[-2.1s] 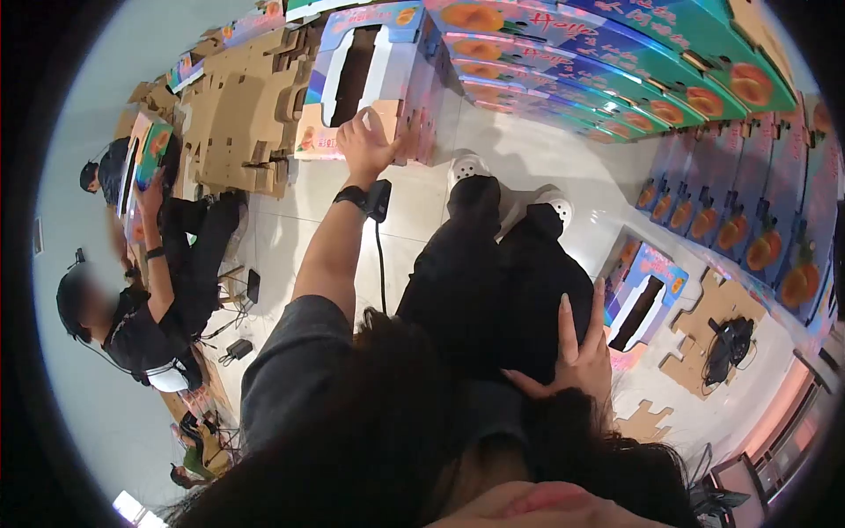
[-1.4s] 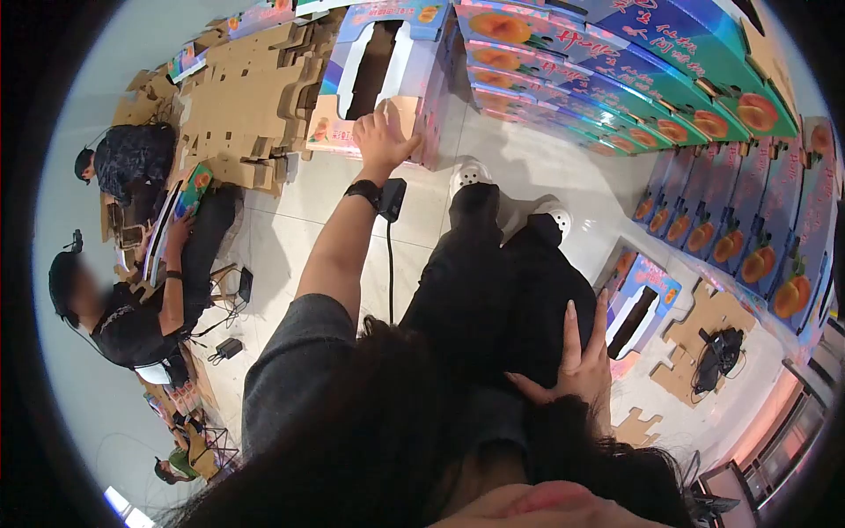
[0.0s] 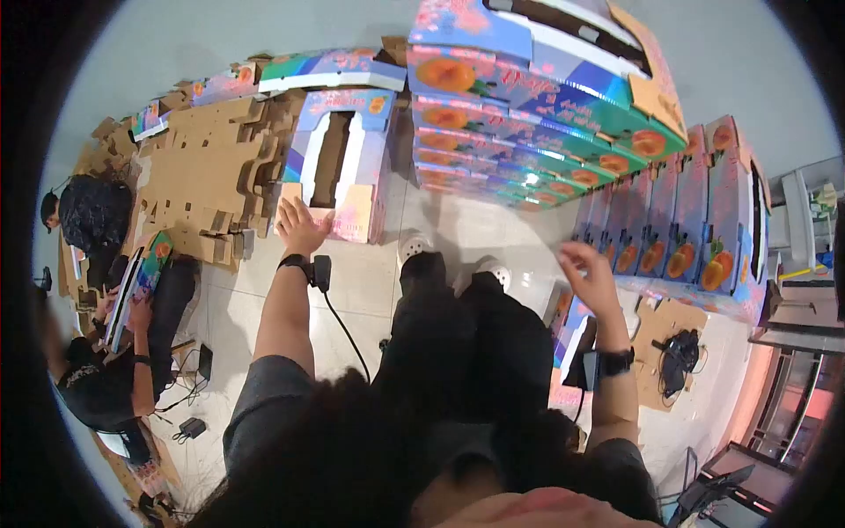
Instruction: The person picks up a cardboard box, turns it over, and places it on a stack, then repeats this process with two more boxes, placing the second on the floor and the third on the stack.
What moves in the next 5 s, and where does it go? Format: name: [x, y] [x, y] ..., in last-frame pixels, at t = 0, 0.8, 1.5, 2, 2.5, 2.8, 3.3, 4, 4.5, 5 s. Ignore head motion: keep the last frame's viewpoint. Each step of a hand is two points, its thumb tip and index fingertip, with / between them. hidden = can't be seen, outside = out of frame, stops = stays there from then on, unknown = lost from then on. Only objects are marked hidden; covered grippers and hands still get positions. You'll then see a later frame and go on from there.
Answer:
colorful peach-print cardboard box: [554, 53] [554, 53] [552, 57] [548, 44] [534, 46] [546, 54] [561, 59] [585, 68] stops
left hand: [332, 216]/[293, 198] [512, 74]/[498, 8] [521, 119]/[519, 58] [510, 118]/[516, 53] [506, 114]/[514, 54] [499, 118]/[511, 51] [508, 225]/[534, 180] [355, 396]/[343, 382] [364, 395]/[358, 377] [372, 380]/[373, 362]
right hand: [560, 261]/[564, 247] [632, 130]/[674, 110] [582, 147]/[638, 104] [622, 60]/[644, 42] [579, 36]/[602, 15] [645, 24]/[632, 22] [735, 312]/[729, 292] [593, 377]/[589, 365] [732, 301]/[763, 295] [709, 284]/[739, 256]

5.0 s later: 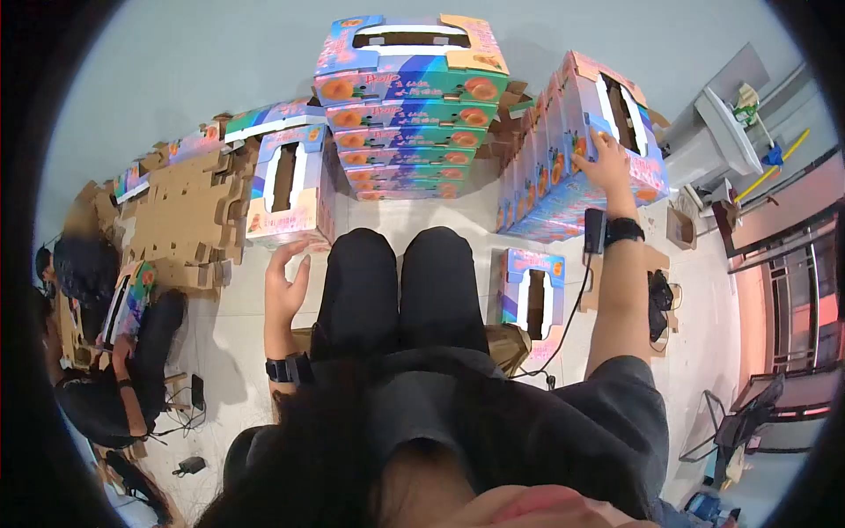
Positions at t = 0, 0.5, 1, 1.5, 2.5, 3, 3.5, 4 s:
colorful peach-print cardboard box: [411, 53] [411, 53] [411, 53] [411, 53] [409, 39] [377, 142] [387, 243] [385, 248]
left hand: [305, 260]/[304, 245] [312, 259]/[313, 248] [328, 260]/[329, 249] [303, 217]/[302, 191] [314, 72]/[320, 75] [268, 224]/[277, 204] [293, 323]/[295, 280] [295, 324]/[294, 274]
right hand: [575, 159]/[593, 128] [584, 155]/[620, 140] [577, 161]/[616, 143] [559, 151]/[591, 127] [499, 63]/[503, 73] [502, 206]/[520, 155] [491, 287]/[507, 257] [439, 271]/[445, 229]

